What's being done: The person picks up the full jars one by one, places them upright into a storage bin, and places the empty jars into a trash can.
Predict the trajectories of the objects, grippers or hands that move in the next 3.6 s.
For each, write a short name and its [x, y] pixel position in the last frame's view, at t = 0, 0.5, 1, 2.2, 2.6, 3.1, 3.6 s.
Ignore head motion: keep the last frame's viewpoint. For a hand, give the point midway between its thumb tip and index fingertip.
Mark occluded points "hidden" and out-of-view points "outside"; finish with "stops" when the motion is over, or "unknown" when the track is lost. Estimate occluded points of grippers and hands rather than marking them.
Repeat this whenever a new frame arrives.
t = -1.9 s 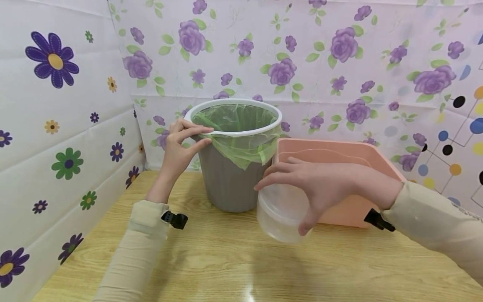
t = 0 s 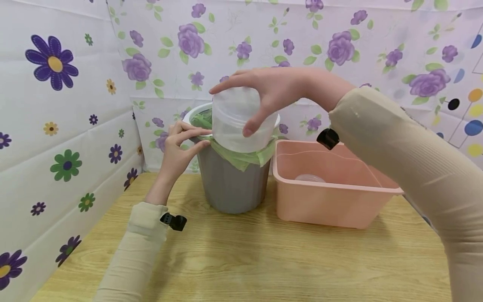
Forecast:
empty clear plastic jar: [243, 117] [245, 105] [244, 101] [245, 116] [246, 117] [243, 117] [240, 117]
right hand: [224, 114] [223, 100] [223, 96] [225, 112] [225, 114] unknown

